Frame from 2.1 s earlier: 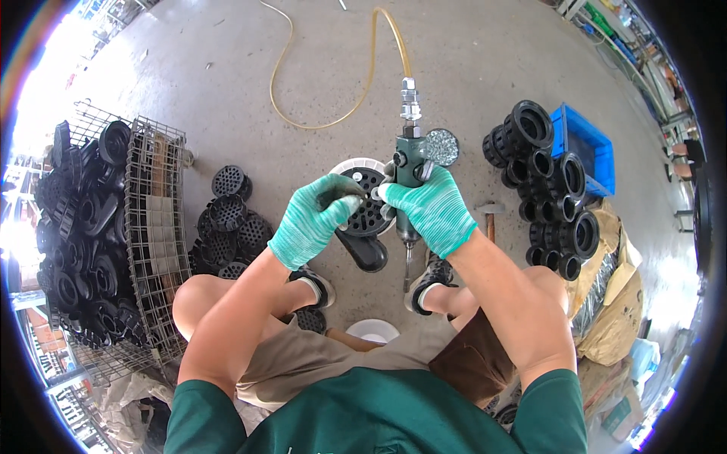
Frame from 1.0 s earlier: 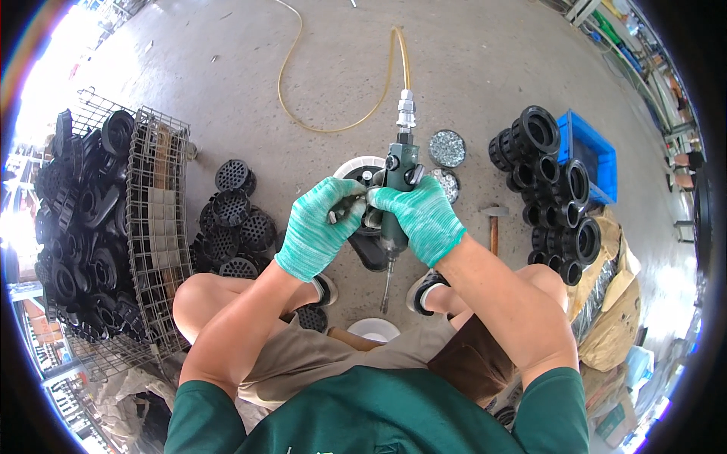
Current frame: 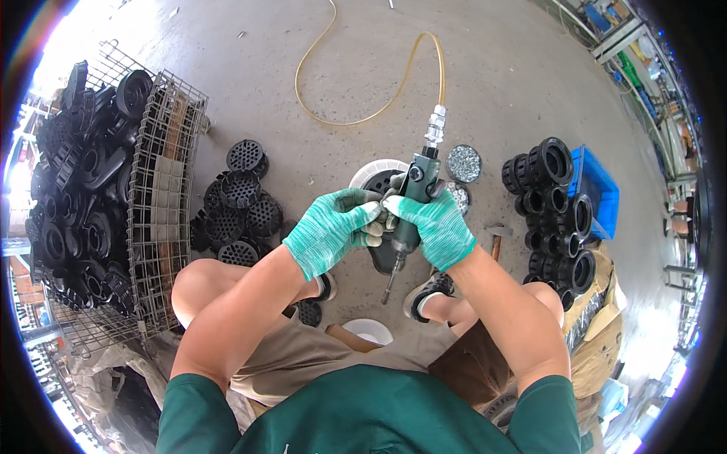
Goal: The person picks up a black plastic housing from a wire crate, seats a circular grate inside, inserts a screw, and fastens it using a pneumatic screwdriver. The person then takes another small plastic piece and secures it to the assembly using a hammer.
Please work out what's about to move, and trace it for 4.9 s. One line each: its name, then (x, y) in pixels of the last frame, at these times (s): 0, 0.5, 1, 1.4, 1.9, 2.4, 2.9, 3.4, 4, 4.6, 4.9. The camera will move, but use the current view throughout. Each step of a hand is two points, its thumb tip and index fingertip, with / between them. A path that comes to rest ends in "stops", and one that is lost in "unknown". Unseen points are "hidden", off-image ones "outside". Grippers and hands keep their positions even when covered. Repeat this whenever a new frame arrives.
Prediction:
green pneumatic screwdriver: (415, 199) (410, 201) (496, 141) (490, 143) (491, 141) (446, 154) (444, 154) (428, 149) (396, 175) (406, 182) (397, 191)
small metal screw: (381, 202) (379, 205) (370, 211) (372, 215) (371, 218) (371, 212) (371, 215) (372, 217) hidden hidden hidden
left hand: (377, 204)/(382, 198) (380, 213)/(383, 206) (371, 213)/(373, 205) (374, 216)/(376, 208) (372, 218)/(379, 217) (372, 212)/(371, 200) (368, 215)/(369, 205) (366, 216)/(371, 207) (371, 202)/(377, 188) (368, 210)/(372, 202) (369, 212)/(373, 202)
right hand: (395, 201)/(394, 186) (390, 202)/(390, 186) (486, 119)/(490, 107) (487, 114)/(492, 106) (491, 115)/(492, 105) (426, 141)/(435, 122) (426, 145)/(435, 128) (405, 147)/(412, 126) (359, 196)/(358, 174) (365, 200)/(363, 182) (367, 205)/(362, 183)

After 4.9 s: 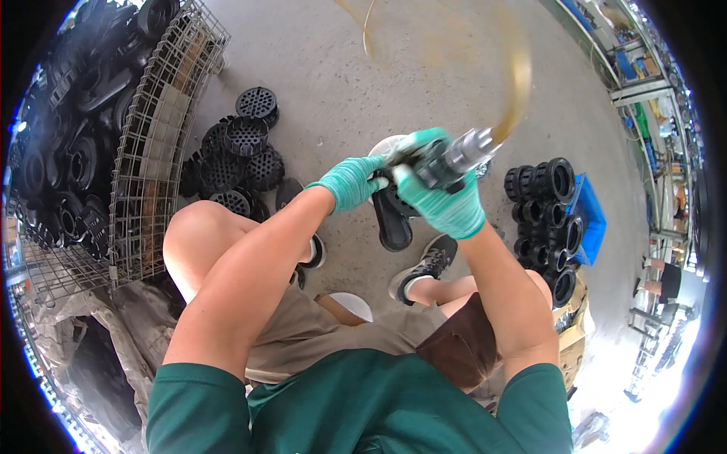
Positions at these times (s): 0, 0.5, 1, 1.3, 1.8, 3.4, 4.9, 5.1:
green pneumatic screwdriver: (437, 166) (488, 156) (494, 161) (494, 166) (518, 170) (489, 186) (433, 215) (433, 215)
black plastic housing with round grate: (393, 202) (411, 188) (411, 187) (411, 187) (413, 187) (412, 183) (412, 183) (406, 188)
wooden-handled hammer: hidden (480, 265) (480, 265) (480, 265) (480, 265) (480, 265) (475, 250) (483, 249)
left hand: (382, 184)/(386, 174) (391, 200)/(395, 176) (391, 194)/(390, 176) (391, 197)/(388, 179) (385, 188)/(390, 172) (360, 172)/(362, 187) (338, 215)/(346, 207) (390, 234)/(362, 220)
right hand: (402, 172)/(404, 149) (461, 149)/(463, 132) (485, 149)/(487, 143) (483, 149)/(486, 144) (488, 146)/(494, 130) (480, 179)/(485, 176) (471, 257)/(480, 258) (475, 253)/(481, 254)

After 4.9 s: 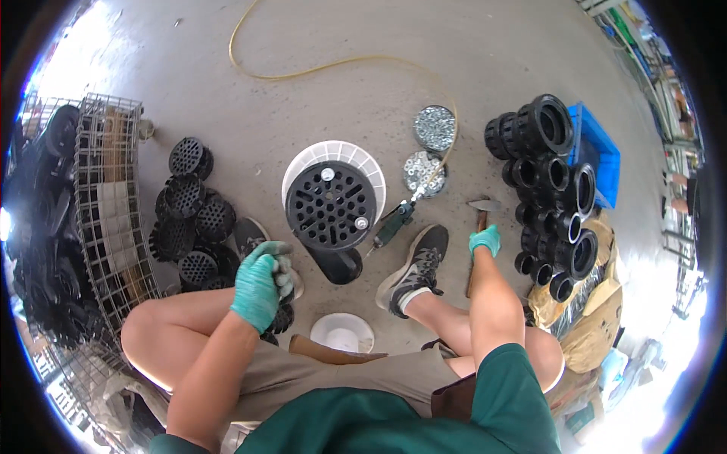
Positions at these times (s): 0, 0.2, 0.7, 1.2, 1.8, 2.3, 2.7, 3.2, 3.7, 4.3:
black plastic housing with round grate: (331, 211) (340, 211) (356, 199) (378, 196) (363, 191) (368, 186) (363, 185) (374, 190) (374, 190) (372, 184)
wooden-handled hammer: (482, 225) (490, 222) (438, 120) (351, 139) (294, 96) (320, 140) (254, 113) (318, 166) (315, 160) (303, 154)
left hand: (280, 258)/(289, 245) (347, 262)/(320, 247) (370, 236)/(355, 230) (379, 239)/(359, 236) (372, 231)/(359, 231) (376, 228)/(366, 226) (373, 225)/(362, 222) (378, 223)/(367, 219) stops
right hand: (477, 236)/(488, 234) (481, 231)/(489, 229) (424, 144)/(433, 136) (339, 152)/(352, 131) (310, 118)/(305, 95) (322, 154)/(309, 140) (277, 114)/(277, 101) (304, 174)/(314, 161) (312, 161)/(310, 143) (309, 152)/(303, 136)

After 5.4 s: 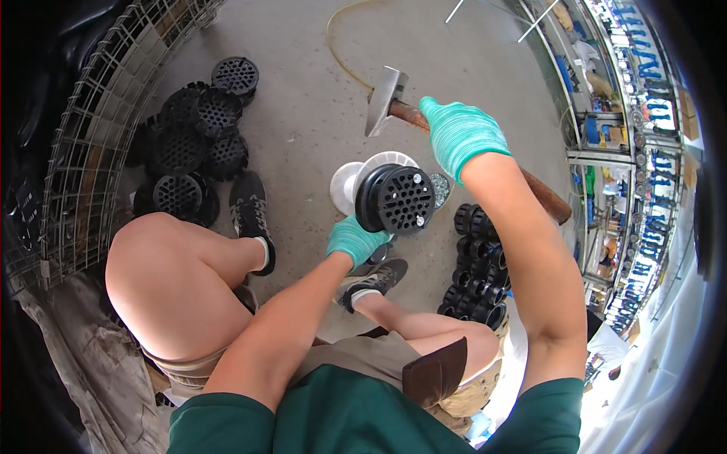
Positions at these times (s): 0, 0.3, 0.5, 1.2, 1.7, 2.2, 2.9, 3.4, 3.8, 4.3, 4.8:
black plastic housing with round grate: (395, 201) (399, 204) (394, 201) (393, 216) (398, 204) (403, 204) (398, 201) (399, 197) (396, 198) (396, 198) (405, 202)
wooden-handled hammer: (411, 115) (414, 156) (429, 112) (398, 187) (385, 157) (383, 147) (387, 151) (510, 162) (454, 260) (451, 274) (447, 288)
left hand: (391, 232)/(377, 223) (391, 232)/(376, 223) (390, 233)/(374, 223) (391, 233)/(373, 222) (394, 233)/(377, 226) (396, 233)/(377, 226) (397, 233)/(379, 225) (390, 232)/(378, 220) (382, 236)/(371, 223) (374, 234)/(362, 224) (349, 235)/(345, 236)
right hand: (441, 134)/(433, 121) (430, 161)/(425, 150) (443, 138)/(434, 123) (388, 184)/(393, 172) (418, 170)/(428, 160) (418, 168)/(423, 159) (419, 168)/(417, 155) (488, 185)/(496, 183) (440, 276)/(444, 275) (405, 258)/(409, 255) (357, 239)/(359, 240)

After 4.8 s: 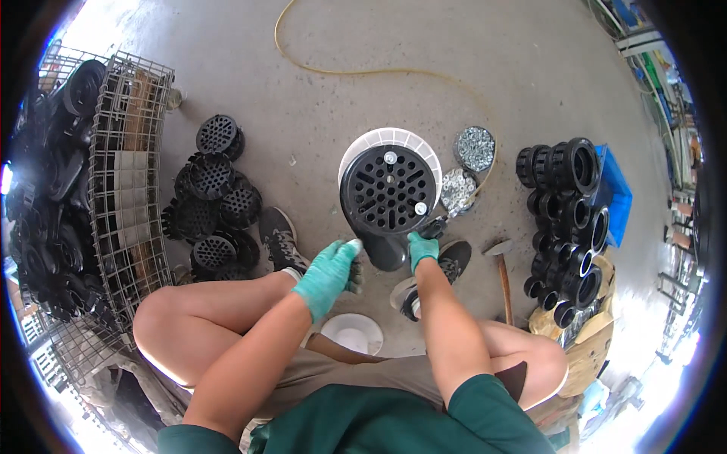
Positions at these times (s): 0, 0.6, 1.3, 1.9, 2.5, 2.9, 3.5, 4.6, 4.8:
green pneumatic screwdriver: (429, 230) (611, 268) (631, 301) (609, 323) (609, 347) (596, 342) (508, 274) (253, 333) (244, 335)
black plastic housing with round grate: (387, 196) (387, 196) (387, 196) (387, 196) (387, 196) (387, 196) (387, 196) (364, 229) (366, 233)
small metal screw: hidden (345, 315) (370, 321) (354, 339) (345, 318) (338, 255) (350, 194) hidden hidden
left hand: (357, 246)/(361, 245) (341, 328)/(360, 298) (359, 336)/(360, 306) (363, 350)/(348, 318) (342, 327)/(339, 305) (341, 264)/(338, 245) (347, 195)/(350, 183) (370, 219)/(364, 166) (370, 217)/(367, 171)
right hand: (409, 229)/(414, 228) (590, 190)/(572, 187) (639, 230)/(624, 192) (593, 223)/(579, 195) (586, 236)/(577, 204) (572, 237)/(572, 196) (418, 173)/(426, 140) (312, 208)/(307, 184) (324, 214)/(320, 183)

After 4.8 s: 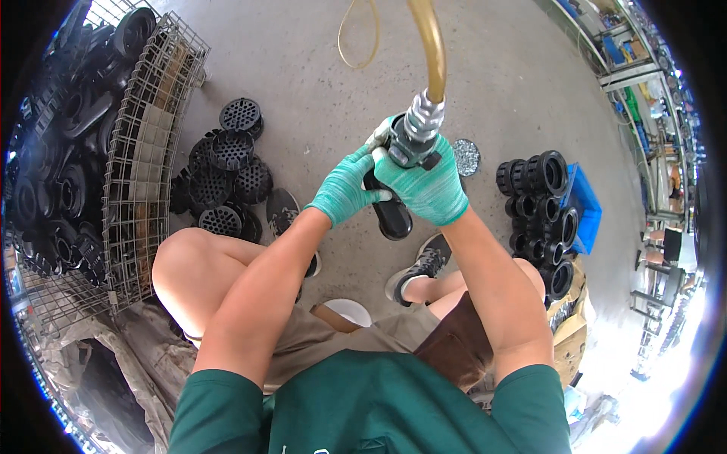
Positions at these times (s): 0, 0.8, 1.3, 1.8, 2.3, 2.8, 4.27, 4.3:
green pneumatic screwdriver: (411, 142) (483, 138) (486, 151) (528, 150) (554, 148) (556, 147) (542, 141) (542, 140)
black plastic housing with round grate: (387, 200) (406, 176) (403, 173) (406, 174) (405, 174) (410, 176) stops
small metal screw: hidden (389, 177) (386, 174) (389, 168) (377, 156) (371, 156) (373, 165) (373, 165)
left hand: (388, 192)/(386, 158) (384, 184)/(384, 167) (382, 179)/(381, 163) (380, 174)/(384, 163) (372, 175)/(374, 163) (371, 174)/(373, 160) (370, 178)/(376, 170) (370, 179)/(377, 171)
right hand: (376, 162)/(379, 138) (466, 126)/(471, 114) (478, 134)/(484, 133) (522, 127)/(526, 122) (550, 126)/(548, 120) (552, 127)/(549, 119) (536, 121)/(534, 114) (535, 121)/(532, 114)

